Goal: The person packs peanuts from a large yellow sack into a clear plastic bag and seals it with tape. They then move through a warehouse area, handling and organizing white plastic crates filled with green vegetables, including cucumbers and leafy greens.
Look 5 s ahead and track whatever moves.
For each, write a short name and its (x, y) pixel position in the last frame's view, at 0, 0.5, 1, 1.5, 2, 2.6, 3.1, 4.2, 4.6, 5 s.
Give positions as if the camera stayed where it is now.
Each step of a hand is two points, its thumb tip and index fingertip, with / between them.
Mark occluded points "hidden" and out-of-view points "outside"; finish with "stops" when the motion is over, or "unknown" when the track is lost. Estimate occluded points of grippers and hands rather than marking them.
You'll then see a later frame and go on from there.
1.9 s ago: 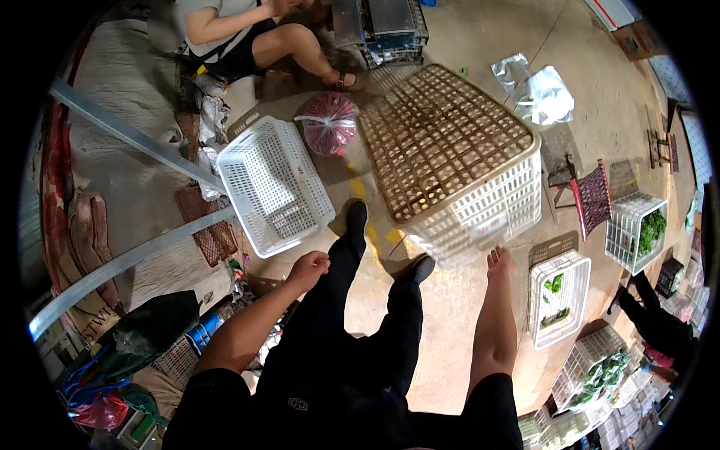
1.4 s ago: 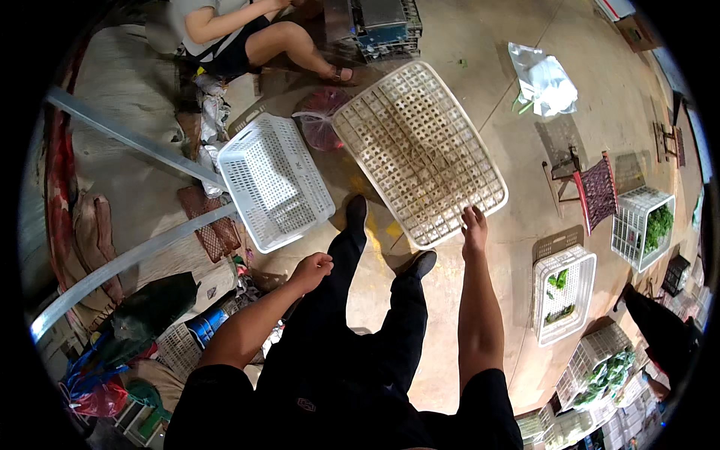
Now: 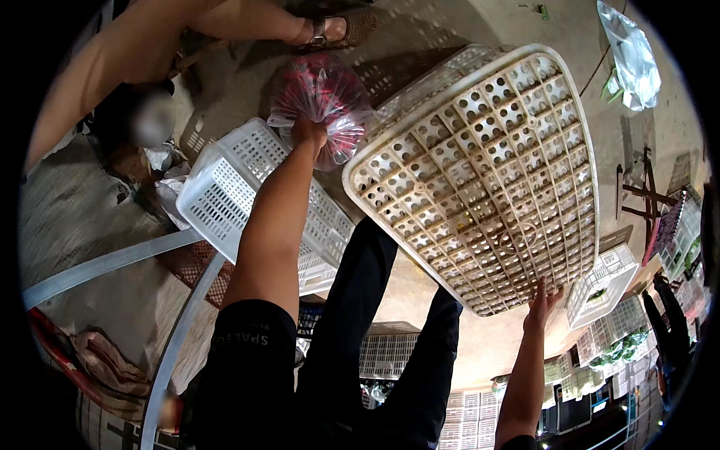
large beige plastic crate: (481, 174) (485, 183) (456, 152) (441, 150) stops
clear bag of red produce: (322, 107) (282, 121) (285, 401) (424, 270) (418, 199) stops
left hand: (326, 121)/(307, 117) (253, 149)/(256, 137) (232, 414)/(220, 402) (377, 317)/(366, 300) (437, 418)/(444, 422) (473, 393)/(475, 374) (502, 374)/(497, 355) (634, 334)/(633, 324) (624, 344)/(622, 335) (652, 323)/(650, 315)
right hand: (543, 279)/(558, 282) (543, 275)/(559, 274) (507, 254)/(535, 246) (514, 318)/(517, 314) (493, 355)/(488, 351) (531, 405)/(531, 399) (470, 395)/(467, 392) (499, 404)/(496, 398) (540, 399)/(537, 395) (566, 391)/(562, 388)

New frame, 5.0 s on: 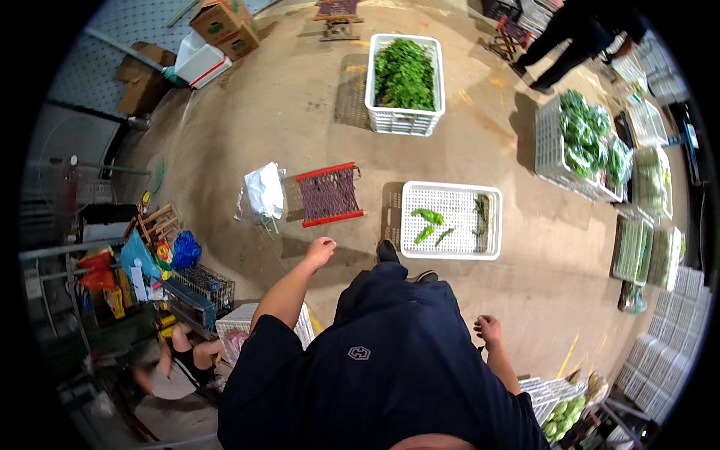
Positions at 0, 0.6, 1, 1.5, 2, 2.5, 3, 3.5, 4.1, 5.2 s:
white crate of leafy greens: (404, 83) (404, 83) (404, 83) (404, 83) (404, 85) (403, 78) (414, 84) (443, 87) (429, 100) (455, 193)
left hand: (334, 245)/(334, 245) (337, 284)/(338, 285) (347, 239)/(346, 241) (373, 141)/(369, 135) (391, 124)/(386, 121) (398, 95)/(388, 95) (412, 100)/(404, 104) (449, 124)/(442, 133) (377, 113)/(368, 114) (412, 137)/(413, 138)
right hand: (480, 319)/(478, 319) (497, 282)/(494, 283) (511, 257)/(508, 259) (442, 306)/(439, 309) (393, 317)/(387, 320) (362, 295)/(357, 298) (411, 204)/(412, 208) (426, 124)/(436, 129) (431, 149)/(436, 154) (421, 239)/(419, 241)

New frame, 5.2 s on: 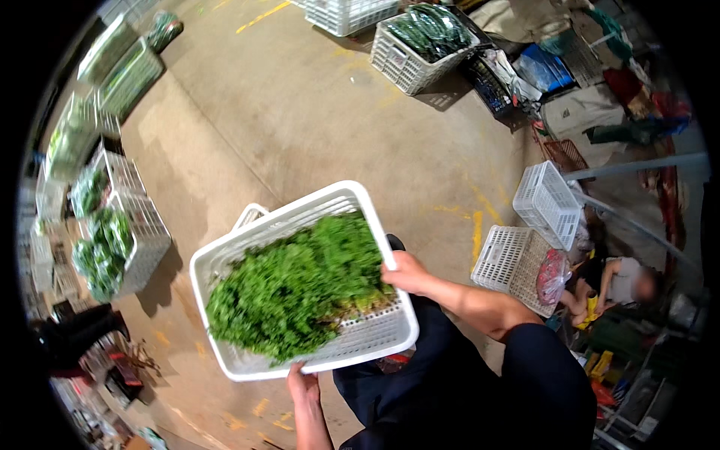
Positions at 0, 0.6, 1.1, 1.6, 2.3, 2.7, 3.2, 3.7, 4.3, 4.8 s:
white crate of leafy greens: (304, 281) (467, 150) (474, 145) (443, 103) (491, 96) (491, 96) (491, 96) hidden hidden hidden
shallow white crate with green peppers: (250, 216) (250, 216) (250, 216) (250, 216) (272, 278) (274, 285) (273, 336) (340, 449) (369, 445) (369, 445)
left hand: (300, 362)/(298, 359) (401, 179)/(400, 180) (356, 287)/(354, 287) (377, 297)/(374, 298) (350, 326)/(349, 325) (346, 347)/(345, 345) (395, 336)/(394, 334) (364, 367)/(364, 366) (314, 373)/(282, 384) (354, 365)/(351, 371)
right hand: (382, 278)/(385, 277) (458, 216)/(461, 218) (455, 193)/(454, 200) (448, 122)/(446, 126) (346, 276)/(349, 264) (339, 263)/(332, 254) (308, 284)/(297, 277) (335, 400)/(331, 401) (282, 363)/(292, 374) (363, 170)/(357, 159)

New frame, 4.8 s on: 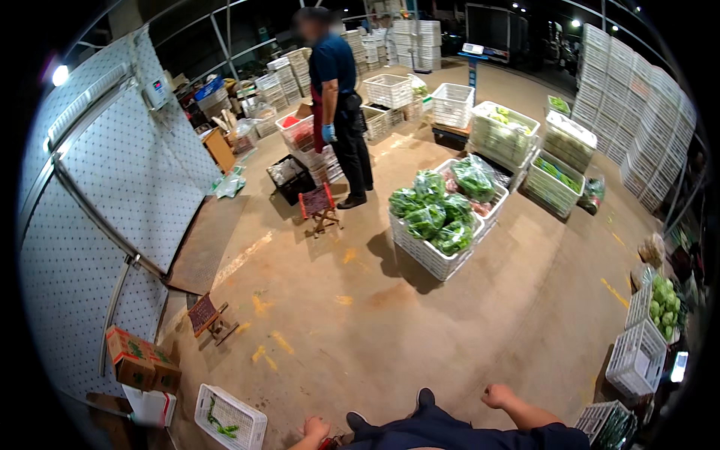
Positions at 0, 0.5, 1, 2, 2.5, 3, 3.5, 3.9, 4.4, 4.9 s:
left hand: (331, 422)/(324, 420) (347, 431)/(346, 432) outside outside (375, 431)/(372, 432) outside outside outside outside outside
right hand: (479, 400)/(486, 394) (477, 400)/(478, 396) (485, 377)/(486, 376) (462, 384)/(464, 383) (493, 353)/(494, 356) (466, 346)/(467, 348) (475, 345)/(477, 348) (462, 342)/(463, 345) (466, 342)/(470, 344) (448, 339)/(448, 340)

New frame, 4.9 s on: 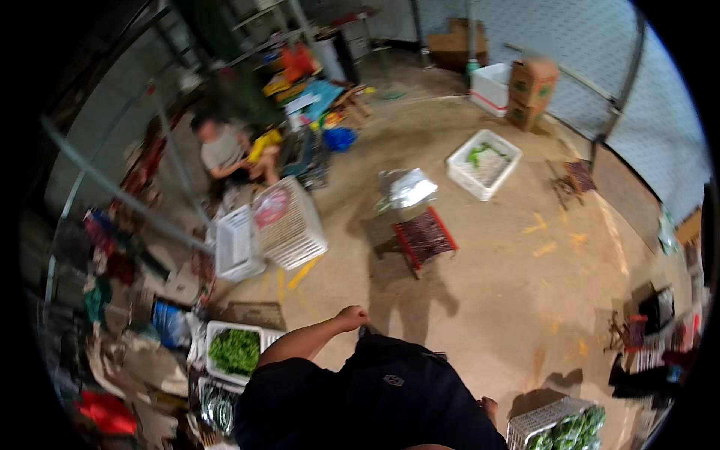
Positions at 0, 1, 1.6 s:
left hand: (363, 321)/(358, 320) (301, 327)/(302, 330) (288, 290)/(290, 292)
right hand: (477, 398)/(476, 397) (433, 328)/(431, 331) (421, 222)/(421, 227)

